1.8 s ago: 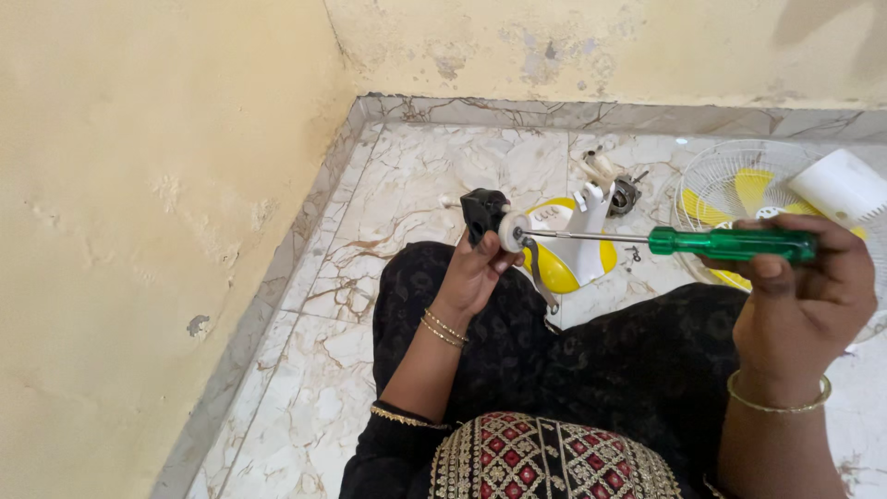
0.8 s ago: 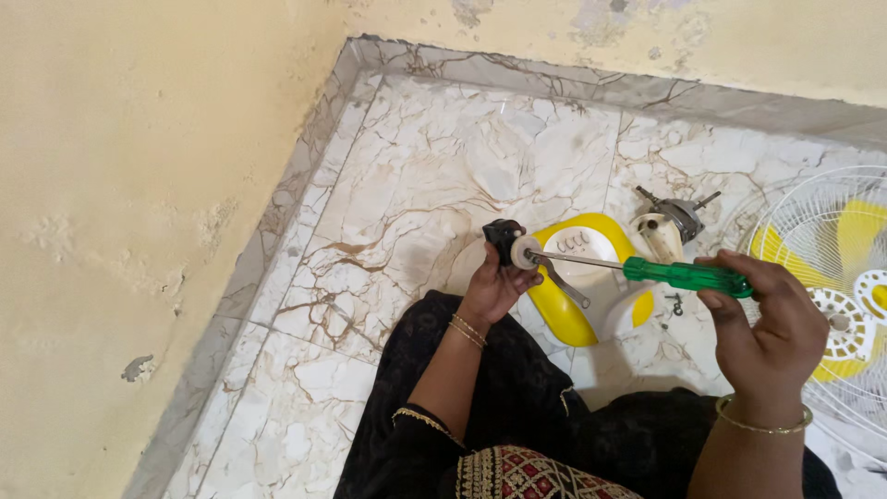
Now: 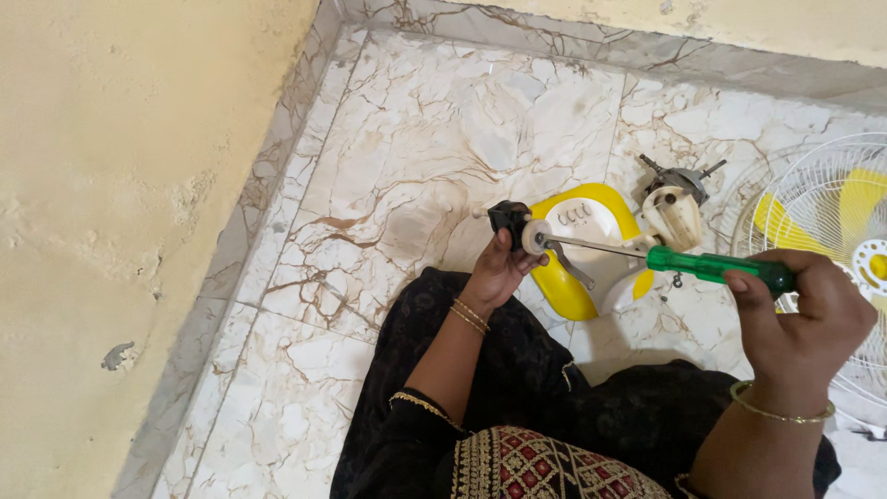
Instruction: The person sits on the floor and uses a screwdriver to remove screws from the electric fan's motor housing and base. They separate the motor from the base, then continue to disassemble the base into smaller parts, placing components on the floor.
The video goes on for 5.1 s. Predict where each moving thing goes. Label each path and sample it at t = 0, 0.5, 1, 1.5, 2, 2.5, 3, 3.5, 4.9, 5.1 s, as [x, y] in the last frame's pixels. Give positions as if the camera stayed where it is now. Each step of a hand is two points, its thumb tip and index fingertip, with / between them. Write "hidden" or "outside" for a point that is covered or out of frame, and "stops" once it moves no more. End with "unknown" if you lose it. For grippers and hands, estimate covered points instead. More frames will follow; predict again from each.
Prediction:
green-handled screwdriver: [671, 261] [693, 274] [665, 274] [661, 274] [661, 264] [645, 255] [641, 254] [633, 267] stops
right hand: [731, 273]/[759, 273] [764, 284]/[770, 289] [728, 283]/[740, 276] [725, 285]/[738, 278] [690, 282]/[744, 255] [678, 253]/[704, 263] [664, 258]/[699, 259] [651, 290]/[684, 277] [675, 290]/[684, 276] [676, 288]/[685, 276]

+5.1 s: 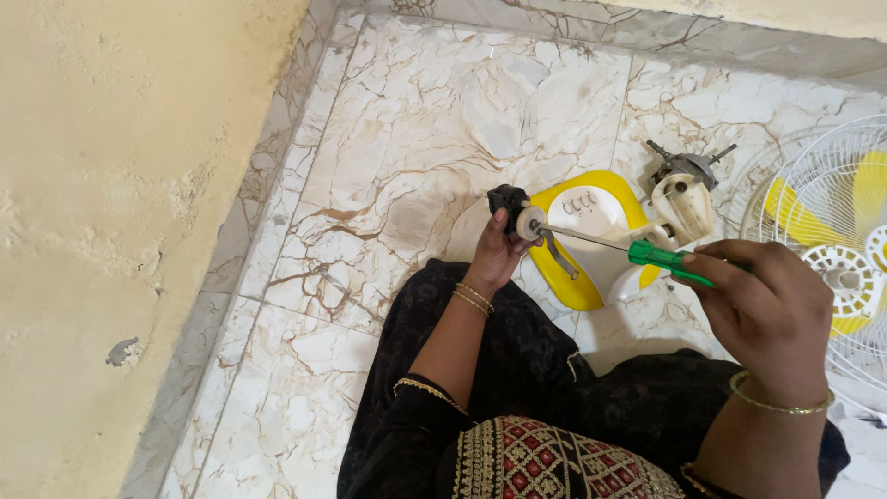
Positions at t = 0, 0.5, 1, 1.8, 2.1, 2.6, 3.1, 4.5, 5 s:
green-handled screwdriver: [644, 254] [643, 255] [640, 273] [642, 258] [646, 241] [618, 250] [619, 248] [602, 244] [615, 259]
black fan gearbox with white wheel and metal link: [516, 211] [517, 210] [522, 218] [518, 216] [510, 212] [501, 207] [506, 206] [491, 202] [500, 206]
left hand: [500, 211]/[528, 207] [500, 211]/[529, 208] [507, 216]/[526, 211] [501, 214]/[525, 211] [494, 211]/[520, 209] [486, 205]/[514, 203] [493, 205]/[515, 207] [474, 198]/[506, 197] [483, 203]/[511, 201]
right hand: [684, 274]/[693, 261] [685, 272]/[692, 259] [658, 286]/[695, 278] [665, 267]/[709, 294] [666, 244]/[745, 225] [631, 267]/[665, 254] [627, 266]/[659, 249] [619, 263]/[646, 249] [637, 286]/[642, 267]

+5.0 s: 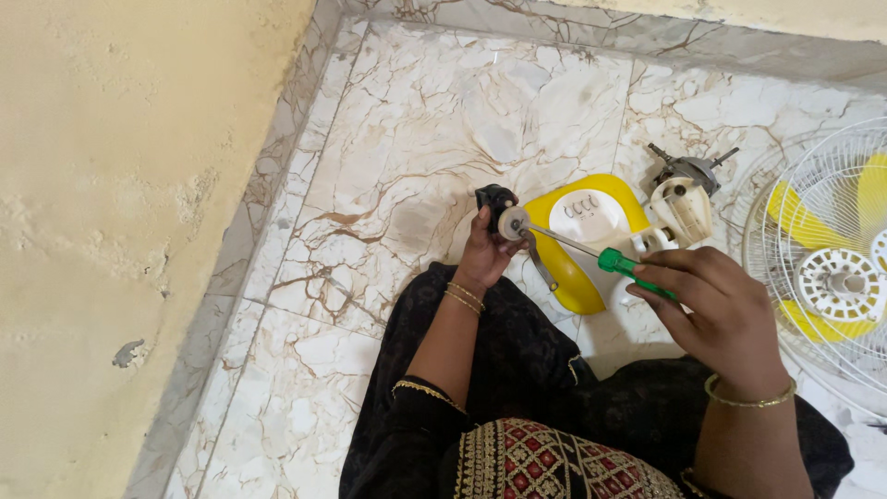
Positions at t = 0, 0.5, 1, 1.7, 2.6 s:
green-handled screwdriver: [614, 262] [611, 263] [611, 267] [608, 255] [525, 260]
black fan gearbox with white wheel and metal link: [502, 211] [503, 210] [507, 216] [505, 214] [477, 175]
left hand: [484, 207]/[512, 205] [485, 209]/[514, 205] [489, 213]/[514, 212] [492, 211]/[513, 208] [490, 195]/[478, 181]
right hand: [636, 289]/[640, 270] [631, 290]/[641, 270] [627, 291]/[646, 274] [622, 268]/[641, 255] [538, 283]/[532, 262]

